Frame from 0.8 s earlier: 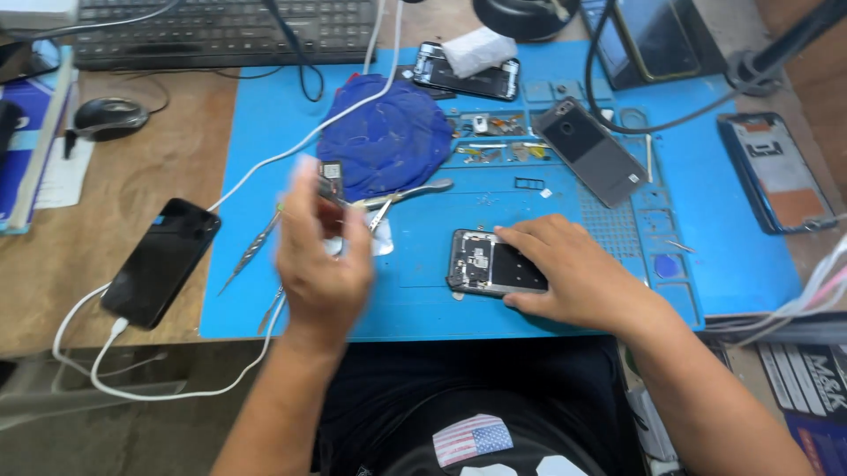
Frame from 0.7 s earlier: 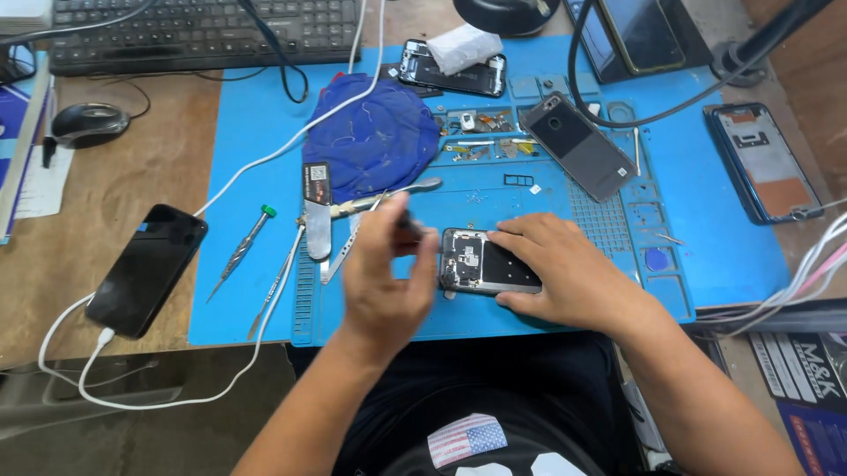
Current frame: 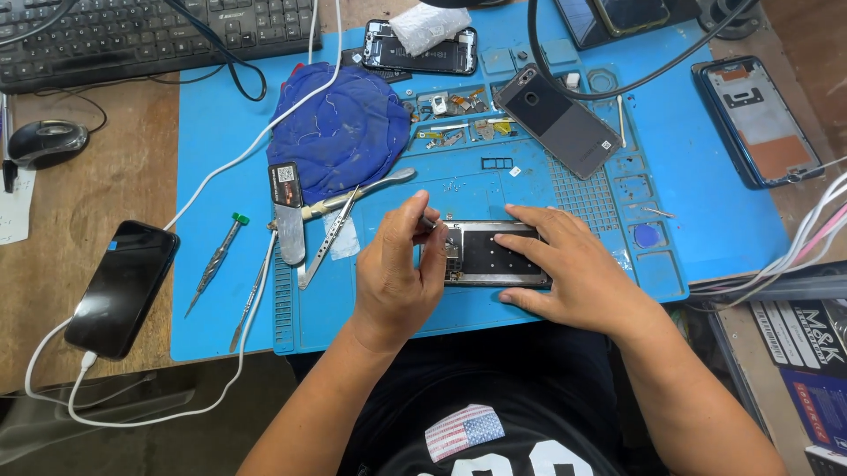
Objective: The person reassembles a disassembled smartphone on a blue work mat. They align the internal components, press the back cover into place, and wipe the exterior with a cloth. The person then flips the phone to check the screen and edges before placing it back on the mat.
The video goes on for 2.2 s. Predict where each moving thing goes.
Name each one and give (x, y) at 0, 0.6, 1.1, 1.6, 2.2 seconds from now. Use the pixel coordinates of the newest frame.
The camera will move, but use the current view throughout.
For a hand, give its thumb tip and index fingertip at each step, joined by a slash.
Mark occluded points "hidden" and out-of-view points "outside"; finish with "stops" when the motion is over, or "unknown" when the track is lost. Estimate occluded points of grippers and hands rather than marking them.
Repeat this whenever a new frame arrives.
small dark precision screwdriver: (429, 225) (445, 227) (459, 229) hidden hidden
left hand: (437, 231)/(423, 191) (464, 231)/(490, 178) (483, 238)/(476, 173) (482, 240)/(484, 174) (452, 225)/(489, 183)
right hand: (504, 296)/(499, 241) (503, 294)/(500, 245) (502, 291)/(494, 255) (478, 288)/(481, 273) (456, 271)/(472, 277)

